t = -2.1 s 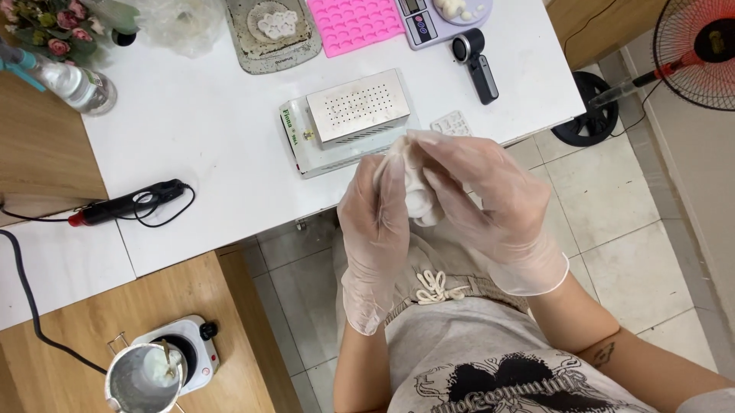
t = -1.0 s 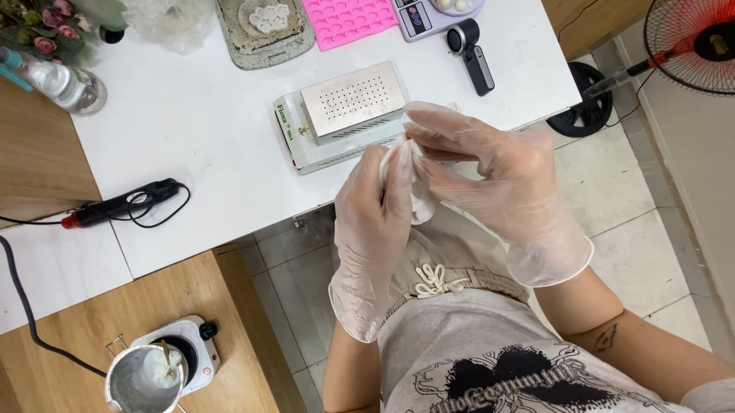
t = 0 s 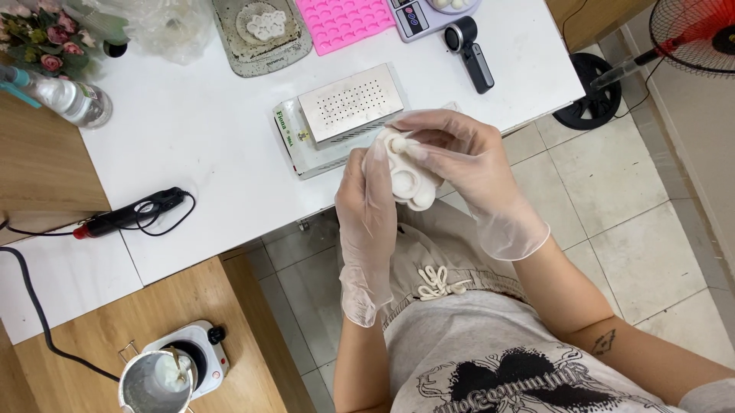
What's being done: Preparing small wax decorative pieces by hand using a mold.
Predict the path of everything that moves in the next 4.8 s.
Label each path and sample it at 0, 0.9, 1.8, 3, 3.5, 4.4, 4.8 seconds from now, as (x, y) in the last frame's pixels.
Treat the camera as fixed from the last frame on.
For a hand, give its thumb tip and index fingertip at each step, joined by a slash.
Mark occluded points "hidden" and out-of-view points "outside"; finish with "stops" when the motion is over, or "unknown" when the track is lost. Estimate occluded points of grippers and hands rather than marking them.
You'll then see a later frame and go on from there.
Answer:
white silicone mold with round cavities: (407, 174) (360, 111) stops
small white wax piece: (397, 145) hidden (343, 93) stops
left hand: (383, 148)/(395, 172) (347, 107)/(328, 90) (405, 125)/(408, 134) (395, 161)/(389, 161) (409, 132)/(412, 140) (361, 132)/(372, 141) (390, 135)/(394, 148)
right hand: (403, 153)/(401, 123) (416, 132)/(433, 70) (407, 148)/(404, 122) (393, 174)/(386, 138) (406, 129)/(384, 111) (399, 131)/(377, 134) (387, 163)/(383, 145)

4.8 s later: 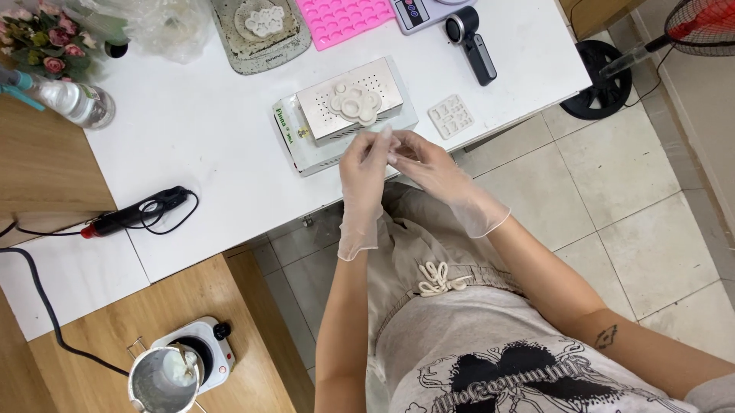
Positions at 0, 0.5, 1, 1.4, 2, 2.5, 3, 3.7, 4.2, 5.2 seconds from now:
small white wax piece: (340, 88) hidden hidden hidden (385, 60) (412, 91) (425, 86) (425, 84) (424, 85) (423, 90)
left hand: (391, 130)/(396, 143) (367, 143)/(331, 83) (377, 132)/(337, 90) (369, 139)/(323, 102) (375, 131)/(343, 99) (404, 104)/(392, 85) (416, 104)/(404, 80) (422, 102)/(416, 76) (418, 107)/(417, 83) (415, 113)/(416, 97)
right hand: (388, 159)/(385, 140) (384, 137)/(385, 112) (371, 115)/(367, 86) (338, 101)/(336, 89) (394, 58)/(387, 55) (415, 89)/(407, 86) (425, 85)/(419, 82) (421, 87)/(420, 81) (421, 90)/(420, 84) (419, 95)/(420, 89)

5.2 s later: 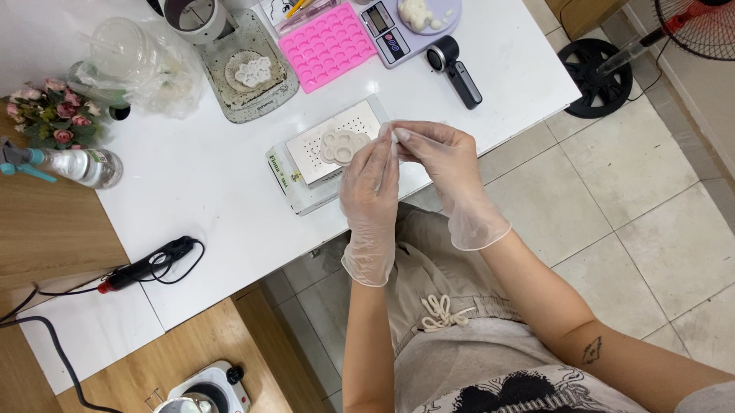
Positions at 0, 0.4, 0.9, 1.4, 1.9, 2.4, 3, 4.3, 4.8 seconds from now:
white silicone mold with round cavities: (343, 147) (343, 147) (343, 147) (343, 147) (343, 147) (352, 161) (354, 163) (351, 163) (375, 184)
small white wax piece: (394, 135) (395, 137) (395, 137) (395, 137) (410, 132) (471, 33) (446, 11) stops
left hand: (394, 151)/(392, 137) (394, 152)/(393, 138) (393, 152)/(394, 133) (384, 147)/(380, 125) (351, 154)/(372, 144) (372, 180)/(331, 143) (379, 182)/(336, 143) (371, 174)/(340, 142) (404, 208)/(332, 163)
right hand: (396, 134)/(397, 126) (396, 135)/(397, 128) (396, 137)/(397, 130) (400, 133)/(397, 126) (403, 144)/(412, 124) (471, 36)/(478, 26) (449, 21)/(449, 18) (385, 164)/(386, 153) (401, 159)/(391, 157)

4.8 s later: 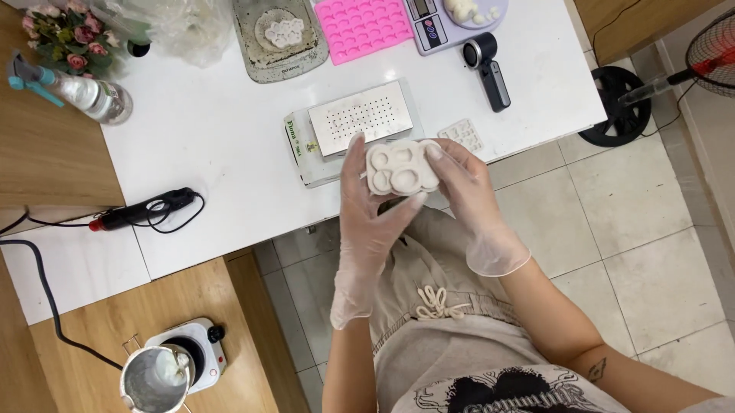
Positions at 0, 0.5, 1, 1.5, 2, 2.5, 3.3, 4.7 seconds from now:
white silicone mold with round cavities: (401, 169) (396, 203) (390, 200) (393, 199) (398, 204) (399, 163) (417, 172) (407, 178)
left hand: (431, 198)/(360, 139) (368, 189)/(392, 170) (377, 204)/(364, 163) (369, 179)/(386, 190) (378, 183)/(387, 194) (374, 168)/(392, 175) (373, 147)/(400, 143) (388, 143)/(399, 165)
right hand: (431, 149)/(419, 145) (403, 169)/(393, 142) (387, 189)/(391, 167) (392, 207)/(400, 181) (398, 202)/(405, 165) (395, 163)/(408, 134) (410, 145)/(409, 154) (402, 138)/(398, 155)

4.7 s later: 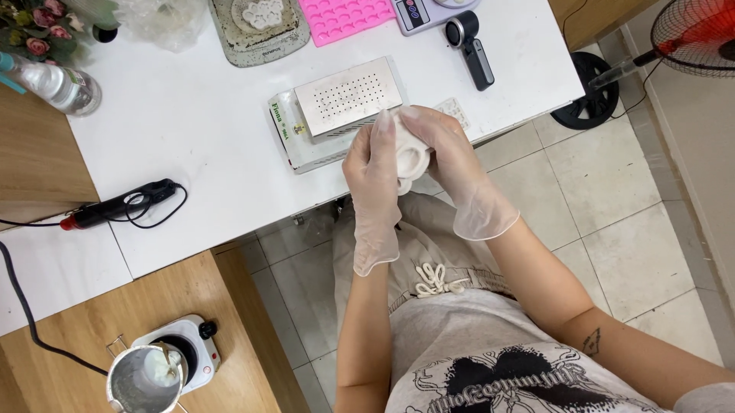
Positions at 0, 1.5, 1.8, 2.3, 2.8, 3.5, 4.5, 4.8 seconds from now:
white silicone mold with round cavities: (408, 151) (369, 130) (360, 129) (371, 134) (395, 149) (380, 128) (393, 168) (389, 169)
left hand: (388, 115)/(398, 140) (387, 116)/(400, 137) (381, 124)/(379, 121) (391, 122)/(405, 139) (395, 116)/(386, 127) (370, 104)/(379, 134) (360, 121)/(386, 141) (360, 125)/(381, 128)
right hand: (402, 109)/(398, 128) (417, 111)/(415, 92) (395, 134)/(401, 106) (418, 113)/(405, 122) (430, 104)/(409, 130) (421, 109)/(393, 137) (396, 145)/(389, 153) (377, 154)/(376, 136)

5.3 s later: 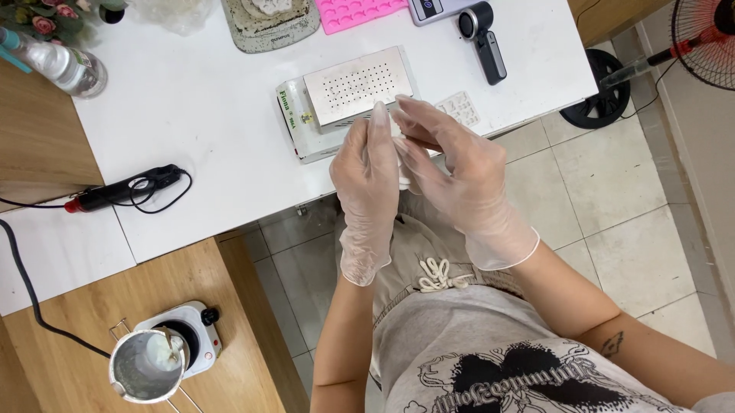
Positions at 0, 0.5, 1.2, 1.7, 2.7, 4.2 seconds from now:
white silicone mold with round cavities: (401, 158) (405, 166) (405, 162) (402, 153) (403, 161) (415, 176)
small white wax piece: (396, 132) (401, 134) (392, 126) (395, 140) (519, 59) (496, 22)
left hand: (380, 114)/(391, 155) (385, 118)/(394, 160) (383, 100)/(398, 140) (389, 94)/(403, 128) (385, 105)/(384, 128) (393, 130)/(404, 153)
right hand: (401, 136)/(403, 102) (400, 141)/(403, 110) (393, 128)/(397, 124) (400, 144)/(399, 116) (508, 64)/(549, 24) (499, 24)/(499, 7)

